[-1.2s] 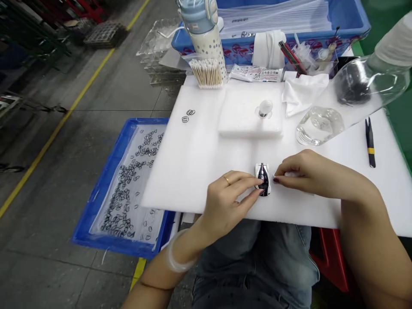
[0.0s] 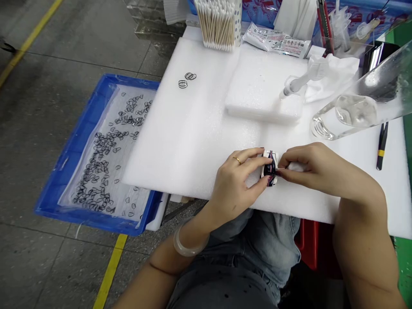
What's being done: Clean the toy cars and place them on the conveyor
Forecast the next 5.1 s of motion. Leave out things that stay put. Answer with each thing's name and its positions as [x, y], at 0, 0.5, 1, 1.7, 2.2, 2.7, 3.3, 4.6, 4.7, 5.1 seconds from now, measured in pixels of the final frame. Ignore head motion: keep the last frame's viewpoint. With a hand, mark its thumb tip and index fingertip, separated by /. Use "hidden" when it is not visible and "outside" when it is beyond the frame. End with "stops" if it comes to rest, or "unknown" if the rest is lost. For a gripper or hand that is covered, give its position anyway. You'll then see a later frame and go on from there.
black and white toy car: [270, 168] [270, 168] [270, 169] [268, 173] [263, 175] [267, 173] [271, 175] outside outside outside
black and white toy car: hidden hidden hidden hidden hidden hidden hidden outside outside [256, 171]
small white wiping cloth: [294, 167] [295, 166] [294, 166] [301, 164] [275, 174] [354, 179] stops
left hand: [266, 174]/[273, 162] [265, 174]/[273, 162] [264, 172]/[272, 161] [269, 182]/[270, 165] [260, 179]/[262, 167] [258, 177]/[263, 165] [258, 180]/[264, 168] [255, 184]/[263, 178] [253, 185]/[264, 176] [238, 196]/[250, 164]
right hand: [278, 171]/[278, 178] [277, 172]/[278, 178] [277, 172]/[279, 178] [289, 168]/[285, 174] [284, 188]/[274, 179] [287, 181]/[286, 172] [286, 189]/[279, 190] outside [400, 208]/outside [287, 134]/[293, 125]

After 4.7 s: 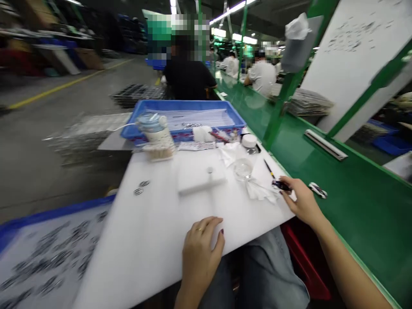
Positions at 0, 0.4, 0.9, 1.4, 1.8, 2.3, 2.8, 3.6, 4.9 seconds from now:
black and white toy car: [281, 186] [212, 220] [222, 224] [226, 220] [225, 219] [225, 219] [226, 220] [226, 222] [223, 219]
clear plastic syringe: [210, 174] [210, 174] [214, 161] [245, 193] [242, 192] [240, 193] [247, 194] hidden [207, 163]
left hand: [215, 231]/[220, 220] [209, 249]/[205, 217] [230, 235]/[226, 209] [237, 222]/[227, 213] [235, 219]/[226, 213] [236, 219]/[226, 214] [235, 219]/[226, 213] [237, 223]/[226, 214] outside
right hand: [283, 193]/[278, 182] [216, 189]/[217, 184] [205, 172]/[206, 179] [248, 178]/[245, 206] [247, 171]/[244, 203] [236, 181]/[244, 205] [246, 182]/[245, 208] unknown

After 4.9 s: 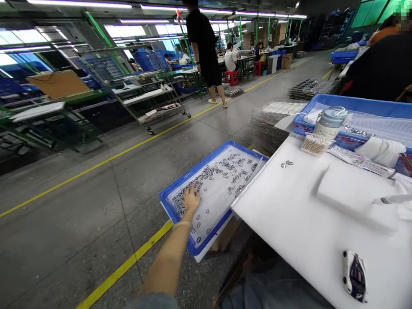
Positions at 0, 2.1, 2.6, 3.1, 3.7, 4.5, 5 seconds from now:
small black-rimmed car window piece: hidden hidden hidden hidden hidden [304, 234] [323, 249]
left hand: [200, 189]/[195, 186] [296, 209]/[300, 196] [297, 204]/[302, 203] [294, 201]/[306, 210] [299, 230]/[299, 238] [301, 237]/[306, 235] [320, 251]/[328, 251]

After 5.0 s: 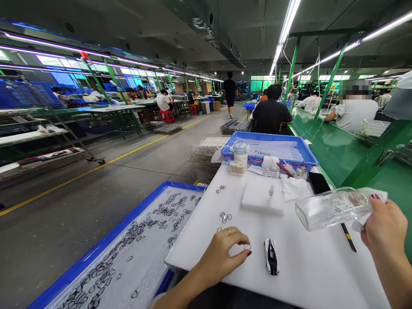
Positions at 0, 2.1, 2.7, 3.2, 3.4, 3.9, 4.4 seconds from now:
small white wiping cloth: [371, 202] hidden hidden hidden hidden [325, 256] [267, 240]
clear bottle with white cap: [335, 209] hidden hidden [315, 198] stops
small black-rimmed car window piece: [247, 248] hidden hidden [256, 245] [258, 247] [257, 248] [254, 248]

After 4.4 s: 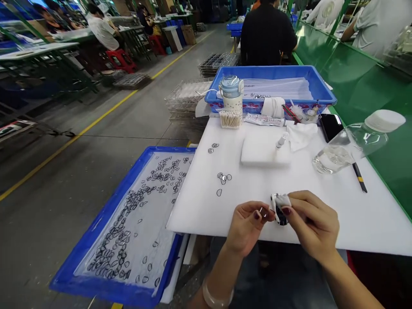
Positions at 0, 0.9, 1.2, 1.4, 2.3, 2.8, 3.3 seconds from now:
small white wiping cloth: [281, 203] [294, 216] [275, 217] [314, 205] [293, 207] [292, 208] [294, 216]
small black-rimmed car window piece: [265, 213] [270, 215] [268, 216] [274, 214] [280, 211] [280, 211] hidden
left hand: [262, 212]/[265, 208] [271, 219]/[267, 213] [273, 217]/[270, 212] [276, 217]/[273, 210] [279, 217]/[280, 206] [274, 214]/[278, 202] [282, 215]/[286, 201]
right hand: [286, 207]/[279, 205] [297, 222]/[291, 222] [284, 225]/[277, 226] [313, 211]/[307, 213] [289, 209]/[288, 210] [289, 210]/[291, 213] [301, 224]/[294, 217]

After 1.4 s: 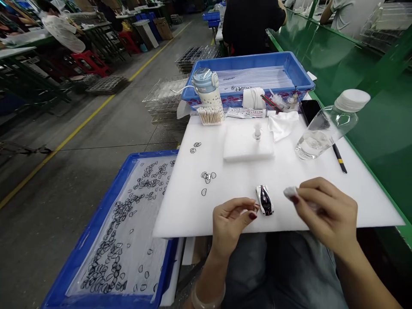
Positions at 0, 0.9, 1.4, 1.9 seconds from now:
small white wiping cloth: [292, 193] [278, 196] [277, 198] [279, 206]
small black-rimmed car window piece: [256, 207] [266, 202] [266, 202] hidden
left hand: [257, 209]/[255, 203] [265, 208]/[265, 198] [260, 206]/[263, 194] [268, 206]/[270, 191]
right hand: [291, 199]/[286, 202] [274, 199]/[273, 200] [274, 200]/[276, 202] [286, 212]/[278, 206]

